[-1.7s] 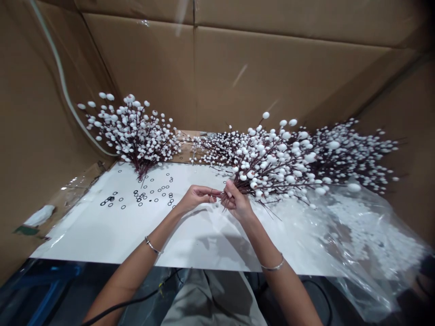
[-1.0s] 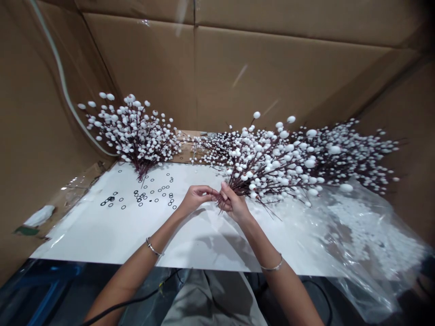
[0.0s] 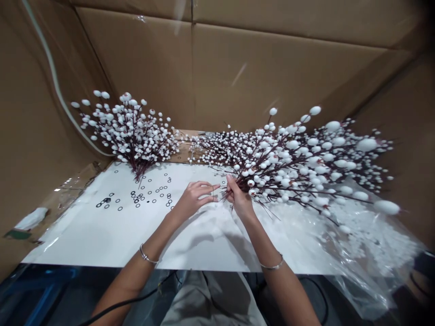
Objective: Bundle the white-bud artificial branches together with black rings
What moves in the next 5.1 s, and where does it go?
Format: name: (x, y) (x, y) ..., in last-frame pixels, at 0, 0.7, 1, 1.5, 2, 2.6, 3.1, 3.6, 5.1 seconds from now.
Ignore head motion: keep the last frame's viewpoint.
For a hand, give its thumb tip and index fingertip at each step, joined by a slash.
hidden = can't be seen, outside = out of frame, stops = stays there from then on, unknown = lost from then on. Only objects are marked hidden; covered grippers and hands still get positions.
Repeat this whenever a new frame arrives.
bunch of white-bud artificial branches: (292, 168) (289, 168) (286, 167) (277, 165) (274, 166) (275, 171) (285, 180) (296, 184) (313, 202)
left hand: (216, 200)/(221, 187) (217, 197)/(219, 186) (217, 196)/(219, 188) (215, 194)/(218, 183) (219, 200)/(222, 195) (214, 198)/(216, 197) (215, 198)/(216, 193) (218, 199)/(218, 194) (227, 199)/(225, 193)
right hand: (228, 175)/(229, 189) (227, 176)/(229, 189) (226, 176)/(228, 190) (223, 178)/(222, 192) (215, 185)/(217, 189) (215, 183)/(216, 194) (216, 187)/(214, 190) (222, 185)/(223, 193) unknown

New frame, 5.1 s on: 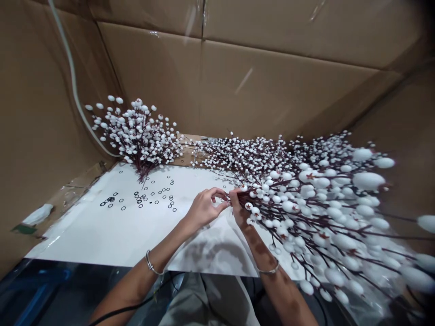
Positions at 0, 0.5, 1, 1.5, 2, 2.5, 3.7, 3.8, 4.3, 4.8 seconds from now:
bunch of white-bud artificial branches: (311, 208) (314, 214) (301, 189) (278, 184) (278, 184) (275, 181) (268, 174) (268, 174) (272, 174) (267, 173)
left hand: (229, 203)/(227, 196) (230, 201)/(227, 194) (217, 189)/(214, 182) (213, 173)/(218, 171) (217, 173)/(222, 170) (220, 170)/(224, 169) (217, 210)/(219, 200) (219, 209)/(219, 200) stops

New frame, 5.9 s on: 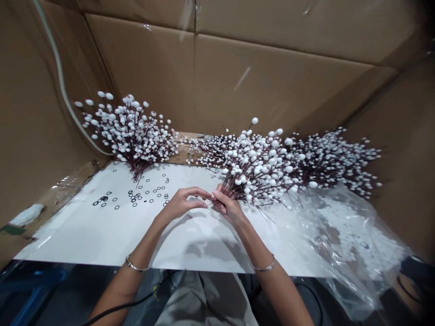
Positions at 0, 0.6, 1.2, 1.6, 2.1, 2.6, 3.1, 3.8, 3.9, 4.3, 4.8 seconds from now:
bunch of white-bud artificial branches: (256, 168) (263, 168) (271, 170) (276, 169) (284, 170) (295, 183) (304, 188) (286, 170) (280, 168) (271, 166) (264, 168)
left hand: (209, 205)/(210, 198) (208, 195)/(208, 194) (210, 198)/(212, 197) (217, 207)/(217, 208) (217, 209)/(217, 205) (227, 206)/(220, 202) (226, 209)/(221, 206) (229, 193)/(218, 187) (226, 187)/(214, 180) (214, 172)/(213, 173) (210, 168)/(212, 170)
right hand: (214, 190)/(219, 198) (214, 191)/(217, 199) (216, 189)/(218, 197) (212, 195)/(214, 203) (213, 196)/(215, 204) (221, 190)/(221, 196) (229, 183)/(227, 189) (229, 178)/(230, 187) (227, 179)/(228, 187) (226, 180)/(222, 180) (230, 175)/(232, 180)

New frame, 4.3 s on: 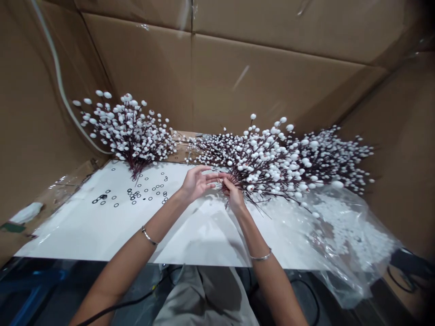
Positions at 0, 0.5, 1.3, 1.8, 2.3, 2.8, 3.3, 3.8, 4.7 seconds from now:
bunch of white-bud artificial branches: (266, 163) (260, 165) (259, 165) (282, 150) (269, 141) (251, 145) (242, 148) (242, 148) (226, 154)
left hand: (211, 169)/(210, 170) (207, 165)/(210, 168) (222, 175)/(228, 163) (210, 153)/(220, 142) (197, 148)/(205, 147) (205, 152)/(209, 152) (217, 191)/(215, 183) (211, 183)/(206, 173) (198, 192)/(202, 193)
right hand: (223, 177)/(219, 177) (228, 173)/(229, 178) (238, 168)/(238, 177) (230, 148)/(231, 155) (220, 157)/(220, 163) (214, 164)/(209, 174) (212, 180)/(211, 183) (208, 178)/(214, 189) (206, 184)/(210, 189)

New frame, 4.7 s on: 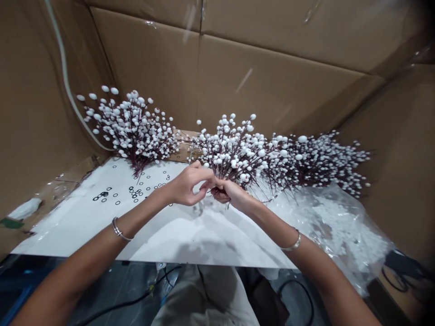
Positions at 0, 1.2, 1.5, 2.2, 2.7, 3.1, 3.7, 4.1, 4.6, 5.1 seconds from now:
bunch of white-bud artificial branches: (232, 154) (259, 159) (271, 161) (280, 160) (291, 159) (298, 163) (301, 167) (290, 168) (281, 165) (273, 160)
left hand: (205, 191)/(209, 192) (208, 196)/(201, 185) (213, 201)/(209, 191) (211, 199)/(205, 187) (208, 195)/(205, 188) (197, 204)/(198, 193) (193, 189)/(197, 187) (204, 192)/(203, 190) (202, 190)/(204, 188) (202, 183)/(199, 179)
right hand: (211, 183)/(215, 188) (222, 165)/(212, 170) (224, 163)/(215, 168) (221, 165)/(213, 174) (226, 166)/(217, 174) (229, 170)/(218, 174) (227, 174)/(221, 173) (226, 172)/(222, 171) (224, 172)/(220, 172) (217, 181)/(215, 183)

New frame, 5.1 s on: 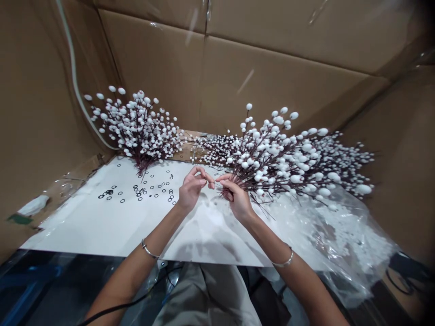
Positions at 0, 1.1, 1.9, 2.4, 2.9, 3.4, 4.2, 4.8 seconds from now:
bunch of white-bud artificial branches: (277, 159) (298, 162) (306, 162) (295, 156) (269, 153) (254, 158) (264, 154) (263, 154)
left hand: (207, 182)/(204, 178) (192, 186)/(198, 184) (193, 186)/(200, 184) (191, 182)/(200, 181) (196, 178)/(200, 175) (197, 188)/(199, 184) (202, 178)/(201, 174) (197, 173)/(198, 172)
right hand: (221, 180)/(219, 182) (230, 176)/(227, 175) (232, 177)/(229, 177) (229, 183)/(228, 183) (220, 179)/(217, 182) (220, 176)/(216, 181) (220, 182)/(214, 182) (220, 179)/(219, 195)

